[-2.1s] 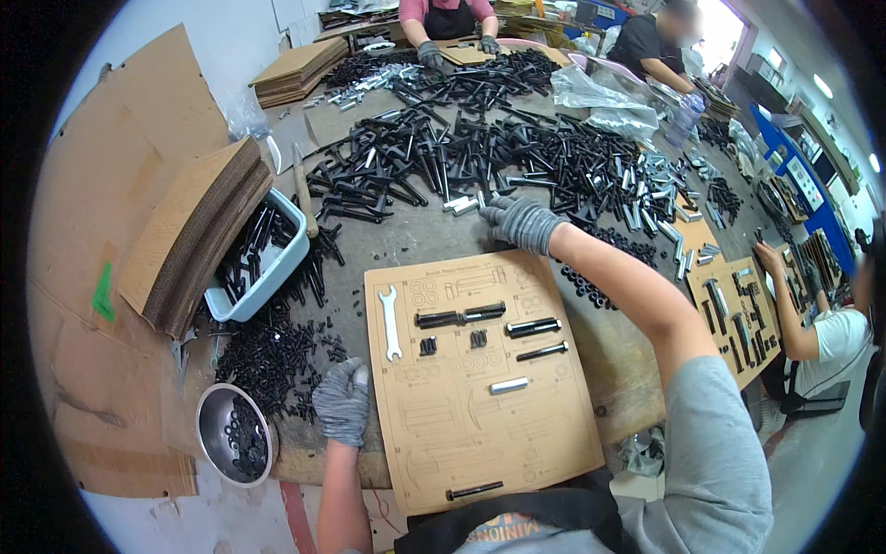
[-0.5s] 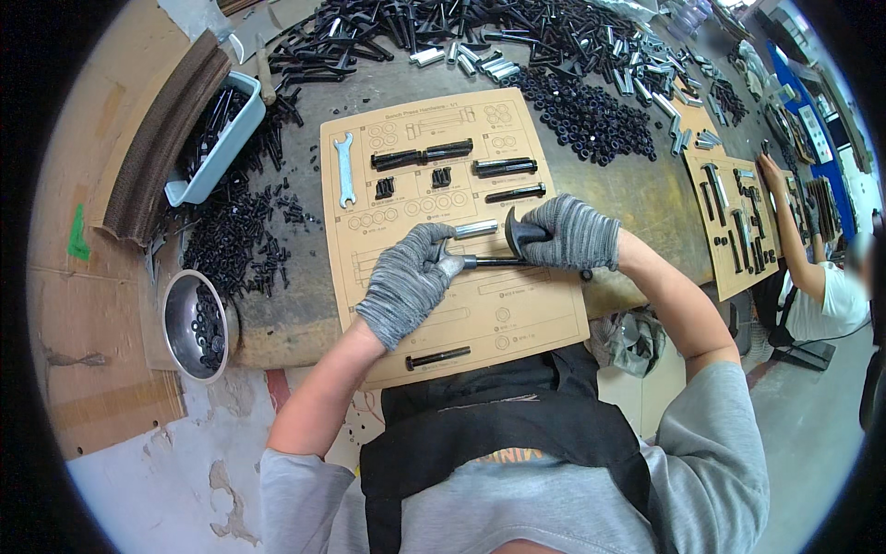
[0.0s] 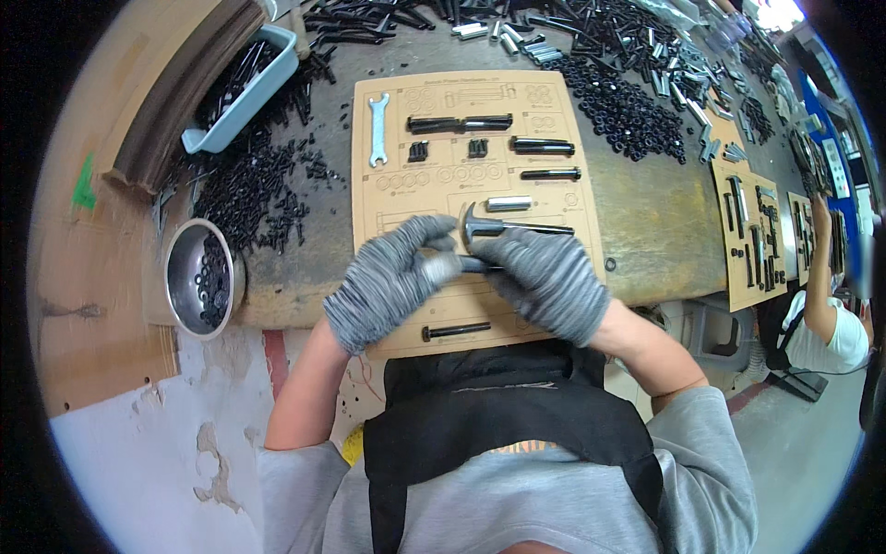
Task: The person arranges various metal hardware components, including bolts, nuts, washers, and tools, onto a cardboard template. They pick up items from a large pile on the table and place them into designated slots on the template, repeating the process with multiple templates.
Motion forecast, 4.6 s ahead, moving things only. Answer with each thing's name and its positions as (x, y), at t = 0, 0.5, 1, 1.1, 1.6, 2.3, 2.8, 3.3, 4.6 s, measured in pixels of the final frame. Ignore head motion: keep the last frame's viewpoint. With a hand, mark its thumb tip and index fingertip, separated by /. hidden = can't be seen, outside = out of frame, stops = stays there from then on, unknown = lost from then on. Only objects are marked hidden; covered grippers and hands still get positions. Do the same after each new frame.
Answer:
black T-handle bolt: (473, 265) (430, 294) (428, 293) stops
left hand: (443, 250)/(449, 236) (407, 303)/(397, 269) (386, 303)/(378, 275) (400, 271)/(391, 243) (442, 242)/(437, 208) (324, 247)/(321, 242) (336, 238)/(332, 234) (227, 102)/(218, 104) (513, 274)/(500, 258)
right hand: (495, 278)/(482, 251) (464, 304)/(466, 282) (536, 255)/(543, 237) (557, 239)/(562, 215) (570, 205)/(572, 183) (653, 84)/(669, 89) (457, 279)/(469, 266) (444, 287)/(462, 277) (569, 273)/(574, 252)

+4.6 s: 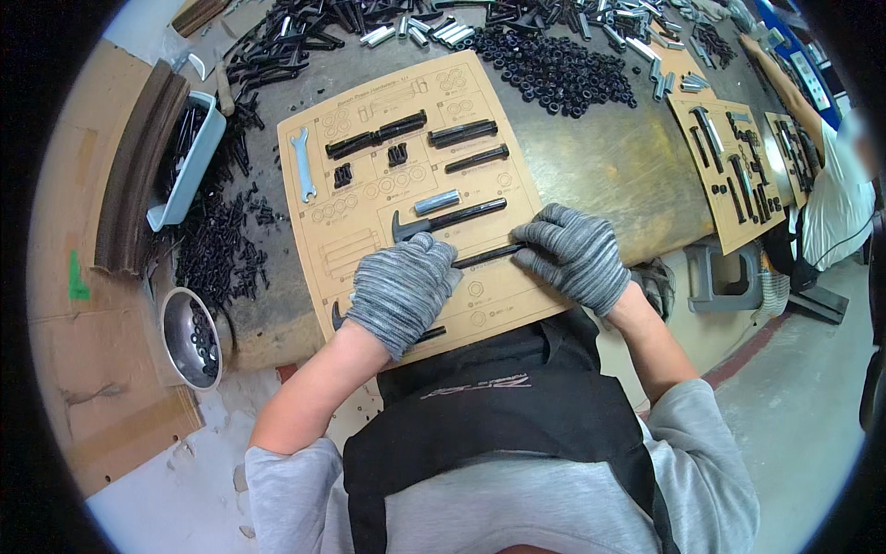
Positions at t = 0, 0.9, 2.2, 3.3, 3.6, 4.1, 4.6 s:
left hand: (459, 272)/(445, 259) (221, 337)/(209, 324) (387, 179)/(388, 169) (317, 112)/(314, 98) (321, 120)/(321, 102) (390, 211)/(375, 205) (364, 196)/(360, 190)
right hand: (521, 257)/(522, 233) (486, 196)/(474, 187) (442, 169)/(440, 156) (447, 156)/(439, 140) (442, 178)/(436, 163) (429, 181)/(424, 166) (406, 197)/(398, 180)

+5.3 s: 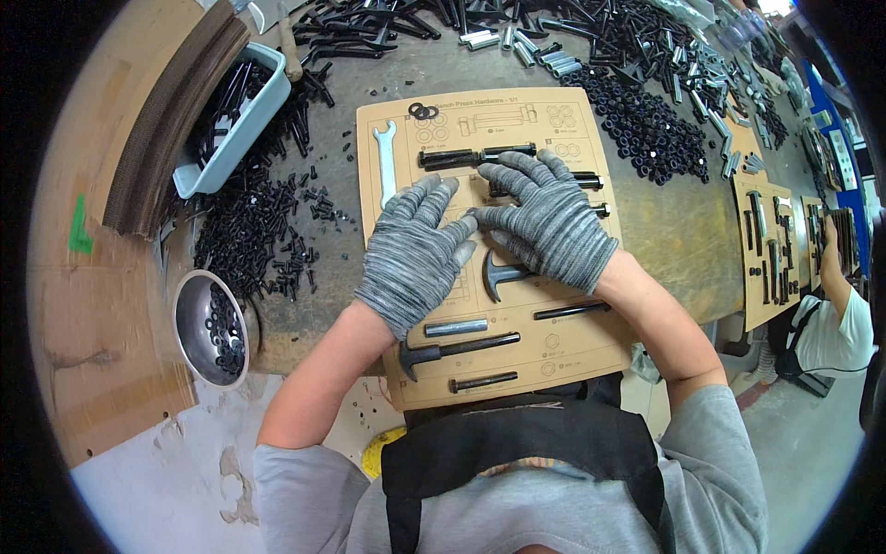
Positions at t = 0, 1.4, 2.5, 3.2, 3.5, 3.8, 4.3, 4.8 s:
bunch of flat washers: (473, 215) (519, 213) (490, 216) stops
left hand: (466, 244)/(464, 220) (495, 233)/(498, 212) (207, 303)/(196, 273) (214, 297)/(215, 289) (398, 136)/(391, 120) (425, 128)/(421, 118) (403, 118)/(410, 107) (404, 118)/(410, 108)
right hand: (494, 234)/(484, 214) (539, 240)/(531, 214) (574, 199)/(565, 176) (562, 206)/(551, 187) (503, 151)/(493, 137) (493, 135)/(484, 125) (440, 135)/(430, 128) (460, 136)/(438, 122)

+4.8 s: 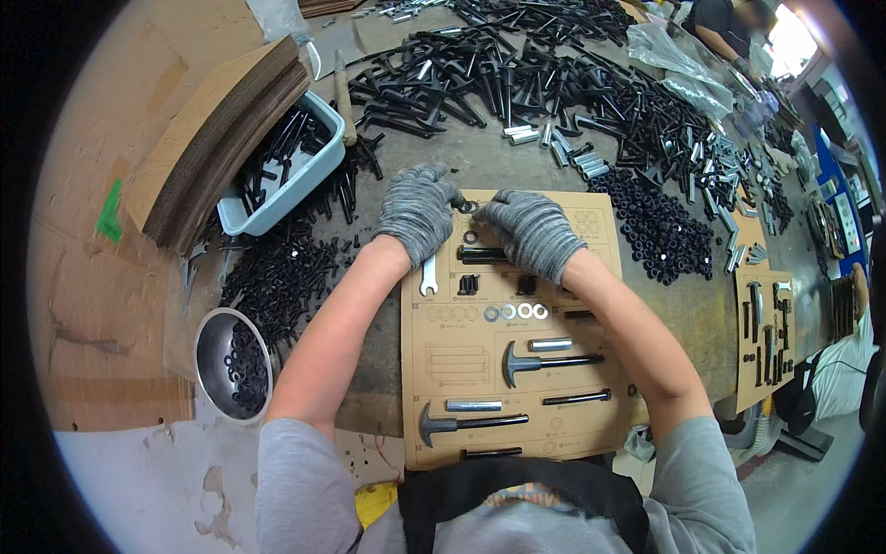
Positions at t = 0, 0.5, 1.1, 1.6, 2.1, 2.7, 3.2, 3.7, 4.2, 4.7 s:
bunch of black lock washers: (465, 205) (470, 213) stops
bunch of four black nuts: hidden hidden hidden hidden hidden hidden hidden hidden (657, 315) (637, 305)
left hand: (448, 204)/(454, 194) (453, 213)/(450, 203) (461, 228)/(460, 211) (465, 222)/(459, 210) (376, 265)/(380, 242) (399, 352)/(398, 327) (386, 349)/(387, 325) (623, 313)/(632, 287) (643, 306)/(645, 297) (637, 311)/(638, 295)
right hand: (497, 230)/(478, 213) (502, 237)/(488, 226) (486, 225)/(488, 217) (478, 220)/(488, 216) (637, 288)/(636, 280) (626, 381)/(635, 356) (641, 268)/(651, 249) (662, 344)/(668, 316) (690, 339)/(692, 327) (671, 334)/(677, 325)

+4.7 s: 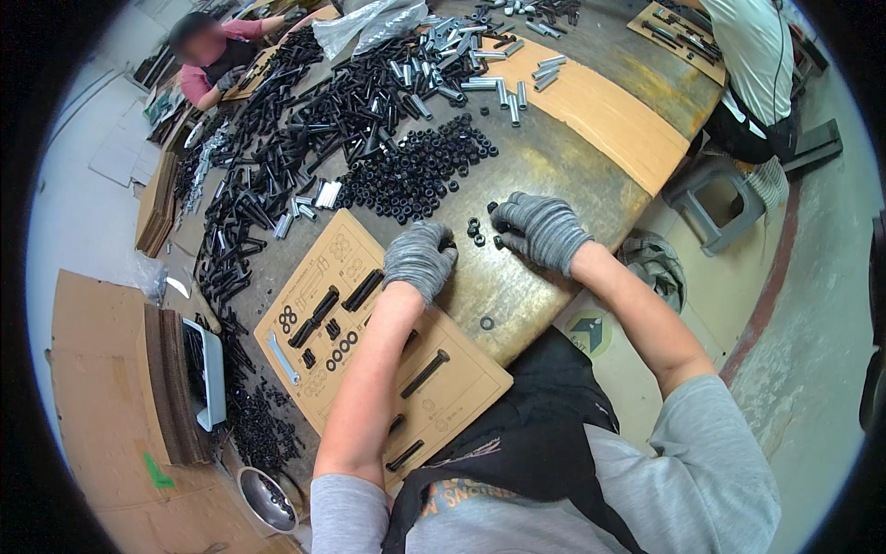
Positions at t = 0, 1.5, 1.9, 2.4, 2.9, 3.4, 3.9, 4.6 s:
bunch of four black nuts: (450, 247) (336, 243) (341, 243) (344, 243) (337, 247) stops
pair of black nuts: hidden hidden hidden hidden (502, 209) (489, 193) (502, 213) (350, 270)
left hand: (452, 251)/(445, 238) (348, 245)/(342, 240) (345, 254)/(339, 234) (349, 254)/(342, 239) (284, 312)/(280, 298) (285, 381)/(281, 369) (290, 426)/(287, 417) (300, 428)/(295, 421)
right hand: (502, 235)/(503, 221) (419, 229)/(420, 216) (358, 235)/(362, 223) (355, 243)/(357, 231) (516, 200)/(516, 192) (486, 190)/(489, 182) (512, 215)/(503, 203) (374, 248)/(362, 236)

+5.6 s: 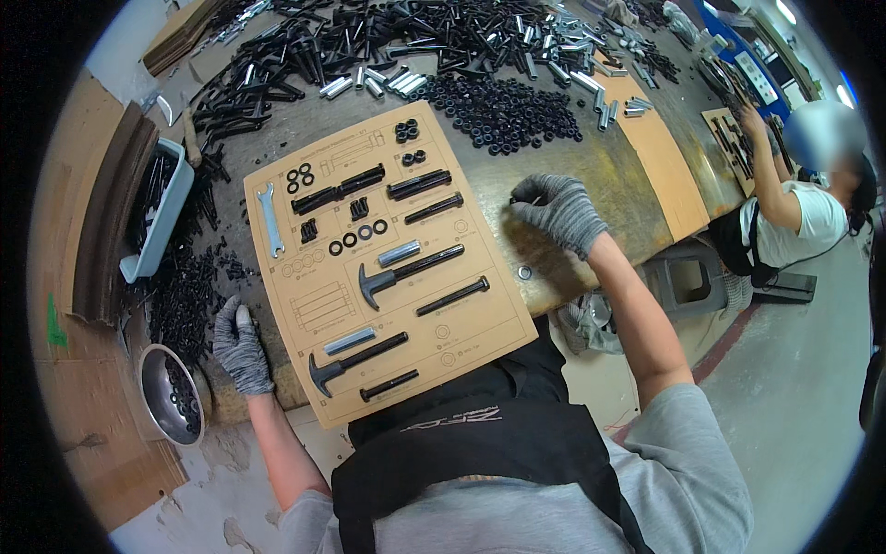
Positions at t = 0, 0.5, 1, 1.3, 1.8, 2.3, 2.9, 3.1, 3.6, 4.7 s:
black hex nut: (515, 202) (461, 224) stops
black hex nut: (536, 202) (469, 254) (444, 329) stops
black hex nut: (585, 240) (585, 240) (588, 240) (515, 291) (445, 353) (446, 361) stops
black hex nut: hidden (527, 186) (527, 186) (527, 186) (527, 186) (527, 186) (521, 188) hidden hidden (297, 261)
black hex nut: hidden (541, 182) (541, 182) (541, 182) (541, 182) (541, 182) (535, 184) hidden hidden (325, 251)
left hand: (241, 307)/(238, 297) (241, 307)/(236, 298) (241, 305)/(236, 294) (241, 306)/(236, 296) (245, 302)/(241, 291) (232, 310)/(228, 298) (521, 185)/(513, 172) (532, 196)/(527, 189) (532, 190)/(521, 171) (299, 268)/(293, 253)
right hand: (515, 209)/(518, 197) (465, 270)/(465, 254) (588, 243)/(599, 221) (522, 304)/(517, 291) (451, 359)/(452, 348) (498, 265)/(497, 246) (541, 178)/(545, 178) (541, 160)/(547, 154) (520, 143)/(527, 138) (328, 251)/(328, 238)

